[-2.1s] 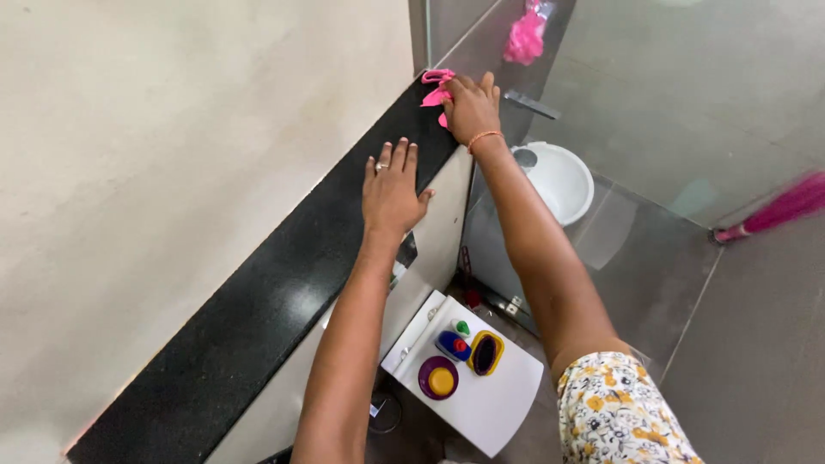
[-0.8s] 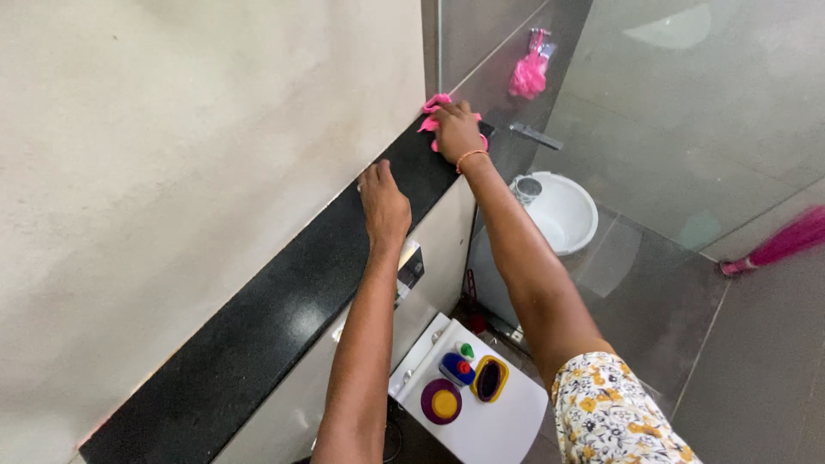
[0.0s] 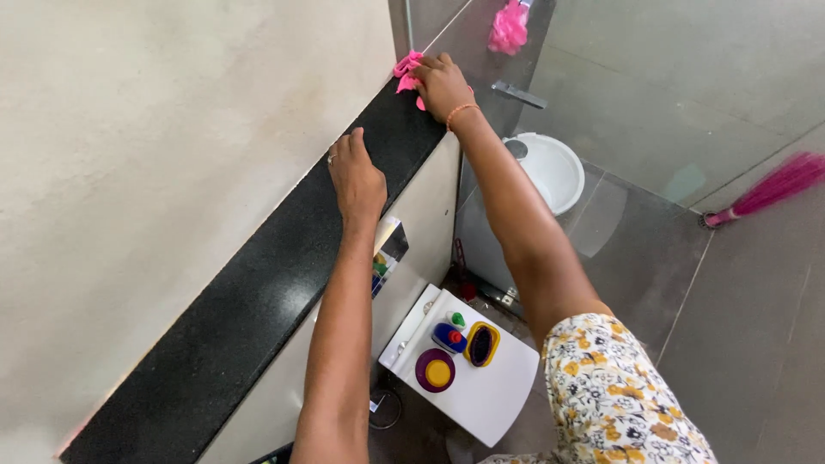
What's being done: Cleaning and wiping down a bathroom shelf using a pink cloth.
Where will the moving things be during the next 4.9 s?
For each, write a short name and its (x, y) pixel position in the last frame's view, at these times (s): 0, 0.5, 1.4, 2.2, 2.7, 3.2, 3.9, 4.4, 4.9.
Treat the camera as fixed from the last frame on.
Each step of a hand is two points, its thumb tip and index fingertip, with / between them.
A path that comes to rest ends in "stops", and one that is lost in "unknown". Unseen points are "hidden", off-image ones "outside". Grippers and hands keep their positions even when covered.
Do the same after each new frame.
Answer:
pink cloth: (412, 79) (439, 91) (411, 148) (374, 121) (424, 86) (408, 92) (418, 109) (416, 75) (380, 115)
left hand: (365, 157)/(361, 132) (365, 158)/(359, 133) (379, 157)/(379, 130) (376, 148)/(365, 124) (384, 153)/(374, 135) (384, 134)/(375, 121) (376, 145)/(359, 128) (376, 154)/(365, 140) (380, 141)/(349, 111)
right hand: (415, 85)/(411, 72) (444, 95)/(441, 88) (413, 166)/(406, 147) (368, 150)/(363, 136) (425, 80)/(420, 75) (407, 100)/(404, 82) (416, 115)/(408, 103) (415, 76)/(413, 49) (375, 125)/(374, 114)

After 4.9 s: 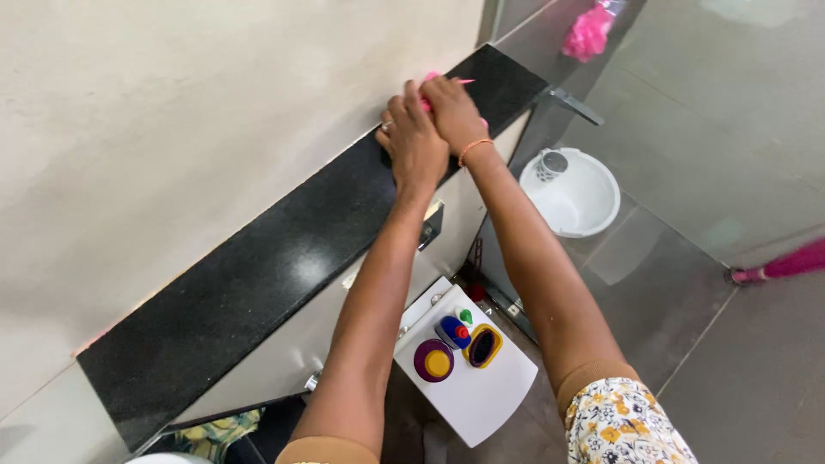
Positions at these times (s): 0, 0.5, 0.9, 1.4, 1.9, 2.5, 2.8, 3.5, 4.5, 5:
pink cloth: (434, 93) (480, 70) (493, 82) (428, 158) (348, 195) (355, 187) (363, 166) (359, 174) (295, 220) (284, 221)
left hand: (432, 118)/(410, 80) (442, 117)/(423, 107) (439, 115)/(420, 106) (402, 192)/(405, 162) (285, 251)/(280, 234) (275, 258)/(267, 257) (270, 255)/(263, 253) (259, 253)/(253, 249) (257, 255)/(241, 245) (252, 256)/(243, 243)
right hand: (427, 102)/(428, 90) (482, 72)/(474, 55) (488, 90)/(488, 71) (426, 173)/(419, 152) (346, 209)/(335, 193) (354, 197)/(348, 180) (358, 173)/(358, 158) (352, 189)/(357, 157) (289, 238)/(288, 207) (286, 220)/(272, 184)

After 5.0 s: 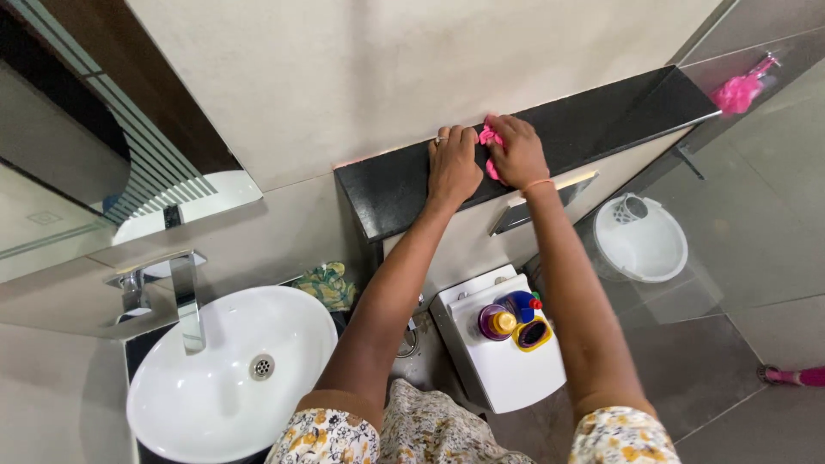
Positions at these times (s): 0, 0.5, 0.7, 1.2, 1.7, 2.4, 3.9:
pink cloth: (490, 140) (493, 142) (502, 143) (486, 157) (491, 145) (488, 155) (463, 179)
left hand: (469, 154)/(473, 140) (470, 145)/(473, 135) (472, 149)/(473, 139) (475, 145)/(473, 136) (474, 154)/(479, 129) (457, 164)/(446, 150) (468, 189)/(464, 156)
right hand: (492, 139)/(497, 107) (488, 138)/(500, 129) (489, 143)/(501, 132) (474, 151)/(482, 147) (480, 140)/(486, 133) (477, 144)/(490, 139) (518, 136)/(518, 137)

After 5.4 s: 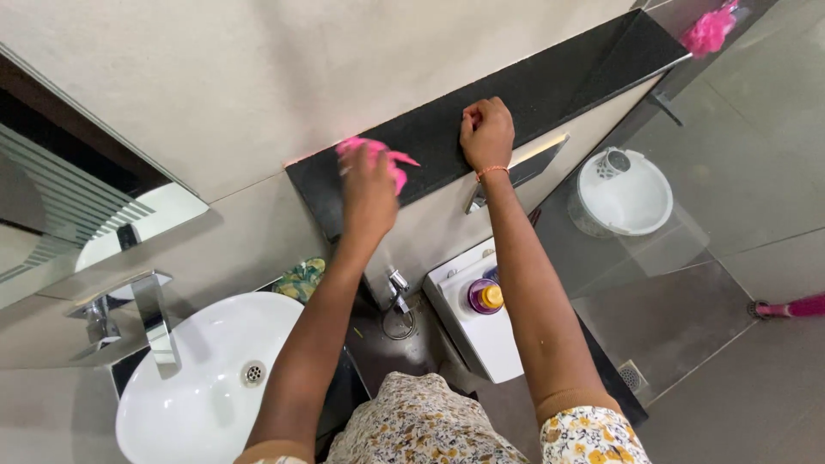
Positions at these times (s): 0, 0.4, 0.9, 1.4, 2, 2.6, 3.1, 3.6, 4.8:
pink cloth: (378, 160) (429, 149) (407, 142) (474, 105) (487, 102) (453, 119) (364, 151) (489, 109) (402, 145)
left hand: (391, 178)/(388, 153) (403, 156)/(401, 137) (350, 175)/(349, 153) (351, 176)/(348, 158) (350, 178)/(350, 153) (349, 179)/(349, 156) (355, 176)/(336, 131) (344, 176)/(336, 132) (350, 171)/(351, 157)
right hand: (467, 115)/(470, 115) (471, 114)/(474, 115) (391, 142)/(401, 128) (469, 109)/(470, 99) (482, 107)/(482, 99) (453, 123)/(447, 113) (373, 175)/(370, 154) (472, 121)/(475, 115) (403, 147)/(401, 137)

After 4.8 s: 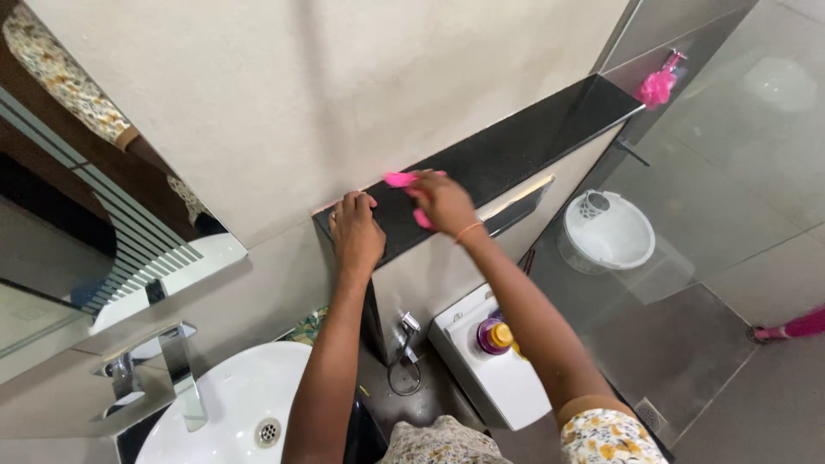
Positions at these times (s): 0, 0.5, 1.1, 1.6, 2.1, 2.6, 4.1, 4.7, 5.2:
pink cloth: (414, 191) (425, 178) (486, 156) (430, 195) (396, 196) (492, 147) (442, 176) (397, 192) (496, 139)
right hand: (416, 193)/(413, 184) (404, 198)/(414, 188) (476, 165)/(480, 155) (428, 199)/(426, 191) (394, 222)/(398, 199) (487, 156)/(487, 146) (445, 181)/(443, 166) (407, 206)/(402, 191) (493, 146)/(494, 139)

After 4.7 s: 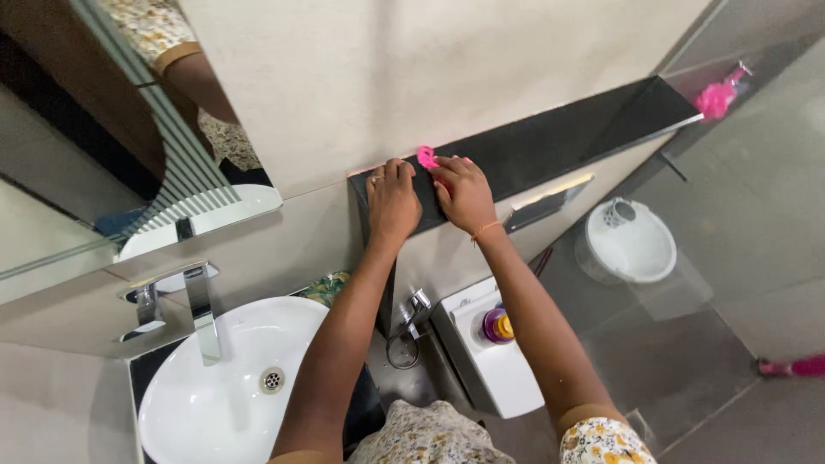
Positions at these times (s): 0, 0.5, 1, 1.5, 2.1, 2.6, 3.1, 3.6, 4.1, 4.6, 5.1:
pink cloth: (432, 165) (539, 125) (430, 166) (486, 147) (518, 137) (496, 153) (472, 163) (441, 163) (417, 168) (519, 127) (463, 158)
right hand: (441, 180)/(437, 164) (534, 133)/(536, 125) (435, 184)/(430, 169) (480, 165)/(482, 152) (519, 146)/(518, 138) (493, 169)/(493, 159) (477, 170)/(474, 159) (442, 179)/(439, 166) (427, 193)/(423, 178) (523, 137)/(528, 113) (475, 163)/(471, 150)

